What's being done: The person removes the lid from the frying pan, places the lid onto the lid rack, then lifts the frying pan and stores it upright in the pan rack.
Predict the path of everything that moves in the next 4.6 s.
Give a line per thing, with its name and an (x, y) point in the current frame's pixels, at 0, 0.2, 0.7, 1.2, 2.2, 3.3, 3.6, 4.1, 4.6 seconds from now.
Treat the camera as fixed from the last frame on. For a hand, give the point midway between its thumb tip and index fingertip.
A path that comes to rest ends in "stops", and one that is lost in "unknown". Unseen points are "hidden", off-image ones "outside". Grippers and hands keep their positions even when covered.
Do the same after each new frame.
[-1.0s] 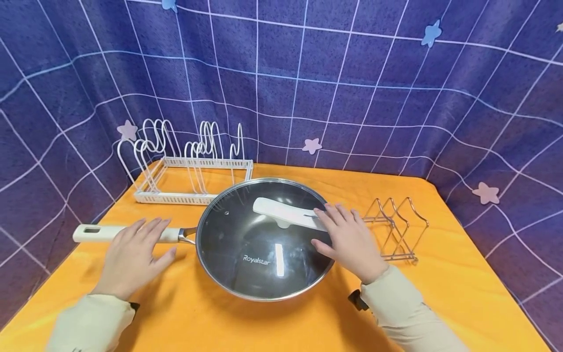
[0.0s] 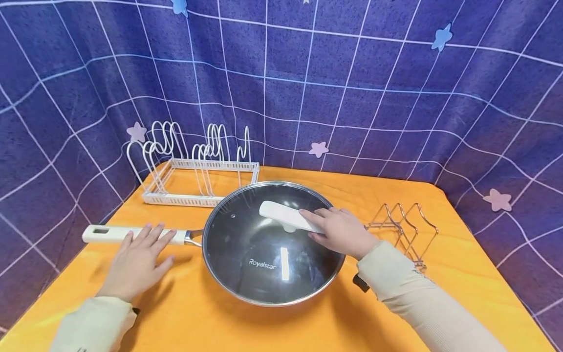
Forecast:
glass lid with white handle: (274, 242) (274, 241) (275, 242) (275, 242) (275, 242) (275, 242) (274, 242) (289, 231) (297, 223)
right hand: (300, 224) (298, 224) (295, 223) (296, 223) (299, 222) (303, 225) (303, 225) (320, 219) (332, 212)

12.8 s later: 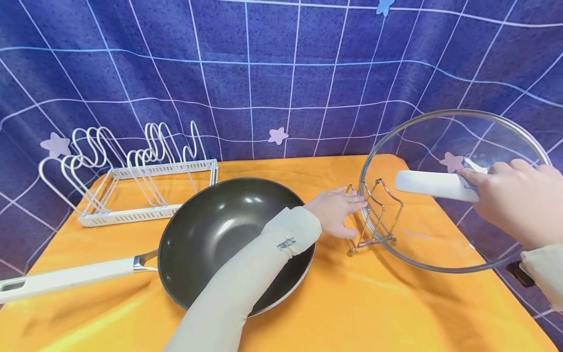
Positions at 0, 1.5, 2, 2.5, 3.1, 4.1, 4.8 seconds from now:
glass lid with white handle: (457, 191) (437, 182) (437, 182) (436, 181) (435, 183) stops
left hand: (355, 217) (355, 218) (355, 218) (355, 217) (353, 217) (304, 214) (224, 215)
right hand: (469, 182) (443, 178) (430, 194) (426, 198) (414, 211) (358, 226) (316, 230)

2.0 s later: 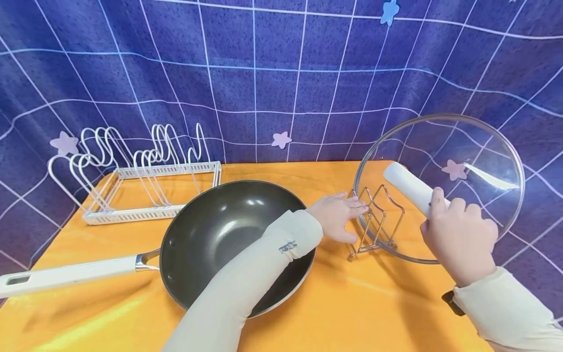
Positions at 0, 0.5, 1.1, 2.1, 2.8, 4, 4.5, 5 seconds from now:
left hand: (356, 223) (357, 222) (354, 222) (306, 217) (227, 216) (114, 266) stops
right hand: (431, 200) (427, 204) (415, 216) (360, 230) (317, 234) (305, 240) stops

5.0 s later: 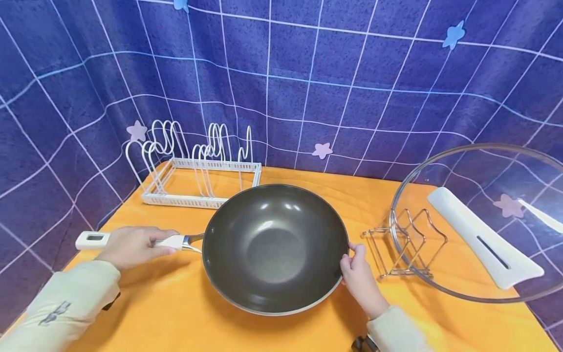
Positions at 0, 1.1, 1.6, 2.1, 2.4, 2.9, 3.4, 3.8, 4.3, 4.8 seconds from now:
black frying pan with white handle: (276, 248) (275, 248) (281, 239) (293, 228) (296, 228) (299, 221) (298, 220) (298, 220) (303, 207) (302, 207)
left hand: (170, 242) (171, 247) (177, 244) (194, 235) (199, 233) (204, 230) (205, 234) (199, 242) (210, 235) (211, 235)
right hand: (340, 250) (338, 255) (342, 241) (353, 229) (355, 233) (355, 229) (349, 239) (346, 245) (350, 228) (341, 240)

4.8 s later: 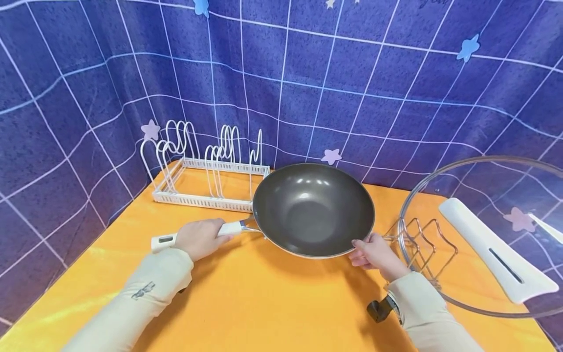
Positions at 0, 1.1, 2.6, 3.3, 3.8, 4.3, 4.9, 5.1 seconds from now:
black frying pan with white handle: (313, 211) (313, 194) stops
left hand: (221, 235) (232, 232) (243, 260) (281, 271) (303, 275) (312, 275) (311, 260) (320, 258)
right hand: (350, 245) (349, 219) (344, 221) (350, 227) (320, 270) (307, 293) (308, 295) (305, 297)

